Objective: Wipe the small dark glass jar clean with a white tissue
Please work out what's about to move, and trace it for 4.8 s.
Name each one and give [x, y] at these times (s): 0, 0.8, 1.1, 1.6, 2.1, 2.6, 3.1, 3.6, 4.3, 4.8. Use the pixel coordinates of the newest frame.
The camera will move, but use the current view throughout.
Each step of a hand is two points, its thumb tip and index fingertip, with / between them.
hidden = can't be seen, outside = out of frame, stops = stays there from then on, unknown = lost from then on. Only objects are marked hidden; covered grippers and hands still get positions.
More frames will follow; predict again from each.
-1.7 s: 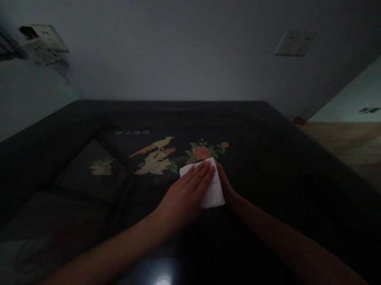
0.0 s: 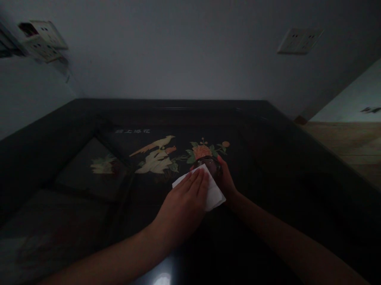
white tissue: [202, 188] [204, 186] [202, 178] [205, 188] [199, 174] [198, 180] [200, 174] [201, 179] [205, 197] [212, 197]
left hand: [200, 196]/[209, 176] [198, 198]/[209, 175] [195, 190]/[208, 168] [201, 197]/[210, 176] [193, 186]/[204, 163] [192, 190]/[203, 168] [192, 185]/[205, 164] [194, 191]/[205, 168] [203, 204]/[214, 182] [208, 206]/[223, 183]

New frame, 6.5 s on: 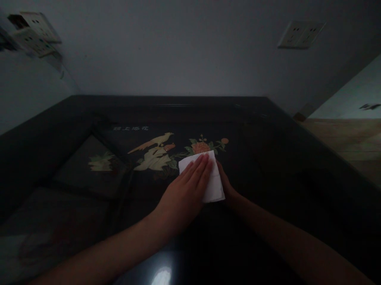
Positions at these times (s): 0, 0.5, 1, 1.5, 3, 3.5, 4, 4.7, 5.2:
small dark glass jar: [203, 161] [204, 161] hidden hidden hidden [211, 165] [215, 167] [214, 165] [212, 164]
white tissue: [204, 177] [207, 193] [209, 187] [205, 175] [201, 170] [193, 176] [199, 171] [194, 179] [195, 174]
left hand: [199, 188]/[213, 165] [203, 202]/[218, 179] [204, 194]/[219, 172] [196, 185]/[214, 164] [190, 183]/[210, 161] [188, 189]/[201, 167] [190, 183]/[207, 161] [188, 189]/[204, 170] [189, 183]/[204, 165]

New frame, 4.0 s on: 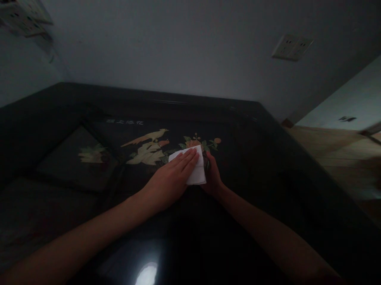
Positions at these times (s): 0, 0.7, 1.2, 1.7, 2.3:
small dark glass jar: [206, 163] [205, 162] [204, 161] [203, 161] [199, 156]
white tissue: [190, 165] [185, 173] [186, 168] [185, 173] [193, 184]
left hand: [181, 176]/[199, 157] [179, 182]/[195, 165] [180, 177]/[196, 160] [180, 181]/[192, 164] [187, 191]/[203, 172]

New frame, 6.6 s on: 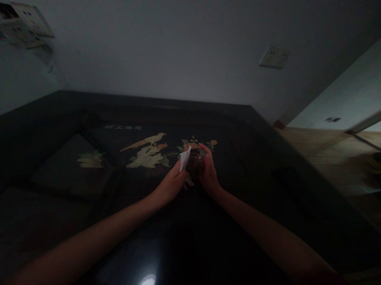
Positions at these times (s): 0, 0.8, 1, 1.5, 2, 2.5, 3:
small dark glass jar: hidden [213, 146] [226, 139] [220, 146] [218, 147] [222, 147] [222, 147]
white tissue: [185, 162] [191, 173] [189, 174] [190, 174] [191, 174] [190, 171] [206, 183]
left hand: [188, 170]/[195, 156] [188, 171]/[191, 164] [186, 170]/[191, 167] [187, 168]/[193, 166] [185, 167]/[193, 166] [183, 164]/[192, 161] [198, 175]/[192, 155]

